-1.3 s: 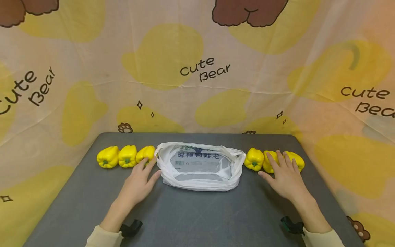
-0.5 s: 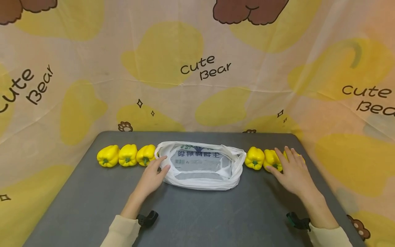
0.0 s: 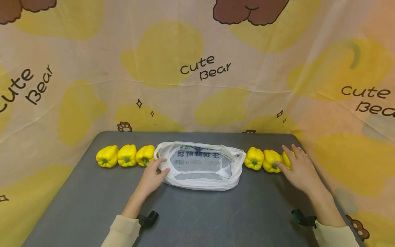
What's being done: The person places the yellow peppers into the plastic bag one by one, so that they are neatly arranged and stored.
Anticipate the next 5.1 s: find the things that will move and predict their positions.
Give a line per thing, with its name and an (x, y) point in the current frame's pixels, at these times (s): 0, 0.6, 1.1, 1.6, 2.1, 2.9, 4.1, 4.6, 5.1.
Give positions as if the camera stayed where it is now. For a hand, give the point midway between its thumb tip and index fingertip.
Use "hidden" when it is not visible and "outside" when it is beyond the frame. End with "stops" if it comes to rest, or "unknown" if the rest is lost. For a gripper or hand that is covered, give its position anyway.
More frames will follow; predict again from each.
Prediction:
yellow bell pepper: (291, 161) (291, 161) (292, 161) (292, 161) (293, 156) (279, 147) (238, 143) (221, 145) (207, 146)
right hand: (278, 154) (285, 154) (289, 156) (288, 156) (290, 152) (276, 145) (234, 143) (217, 143) (202, 144)

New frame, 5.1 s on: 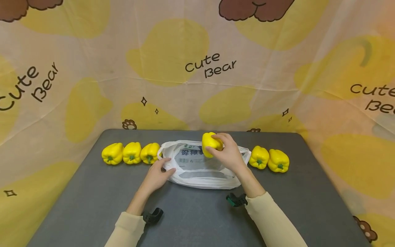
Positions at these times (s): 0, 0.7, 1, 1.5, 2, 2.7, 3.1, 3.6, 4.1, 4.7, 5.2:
yellow bell pepper: (212, 145) (192, 148) (189, 151) (187, 153) (186, 153) stops
right hand: (207, 143) (188, 146) (184, 148) (182, 150) (182, 149) (181, 149) (182, 149) (189, 147) (204, 146) (224, 145) (244, 147)

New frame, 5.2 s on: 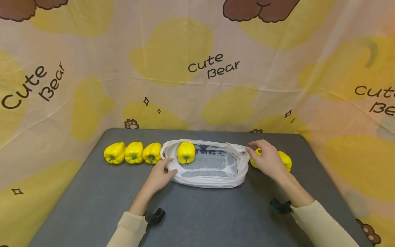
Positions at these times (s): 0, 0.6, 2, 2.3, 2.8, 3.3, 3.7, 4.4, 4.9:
yellow bell pepper: (283, 161) (283, 161) (280, 162) (280, 162) (283, 156) (280, 150) (269, 147) (246, 145) (233, 147)
right hand: (246, 148) (267, 148) (277, 155) (277, 156) (282, 150) (278, 144) (268, 142) (244, 140) (229, 142)

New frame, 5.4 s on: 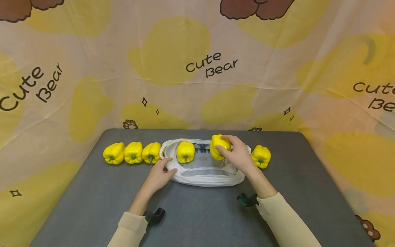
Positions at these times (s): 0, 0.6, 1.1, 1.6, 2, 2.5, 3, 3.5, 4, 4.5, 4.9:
yellow bell pepper: (220, 147) (208, 152) (204, 153) stops
right hand: (216, 142) (203, 146) (199, 147) (199, 146) (198, 144) (198, 144) (201, 144) (211, 143) (230, 141) (247, 141) (255, 144)

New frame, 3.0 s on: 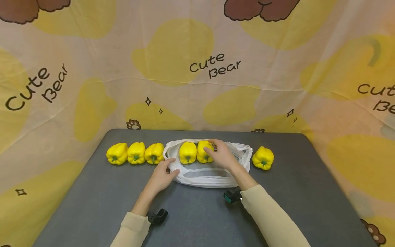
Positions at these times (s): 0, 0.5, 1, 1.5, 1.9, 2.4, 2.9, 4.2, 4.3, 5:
yellow bell pepper: (263, 158) (263, 158) (263, 158) (263, 158) (263, 158) (262, 158) (262, 159) (265, 152) (265, 152) (256, 145)
right hand: (204, 144) (214, 144) (233, 142) (250, 142) (258, 145) (263, 151) (260, 152) (263, 147) (263, 147) (254, 139)

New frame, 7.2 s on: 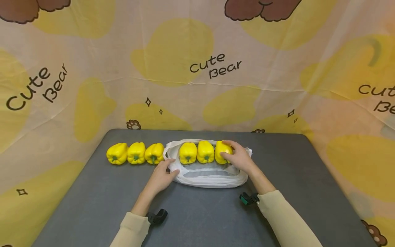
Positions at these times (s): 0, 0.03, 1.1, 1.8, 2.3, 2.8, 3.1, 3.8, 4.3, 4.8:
right hand: (219, 148) (219, 148) (220, 145) (231, 144) (243, 148) (244, 154) (241, 156) (240, 156) (238, 160) (239, 161)

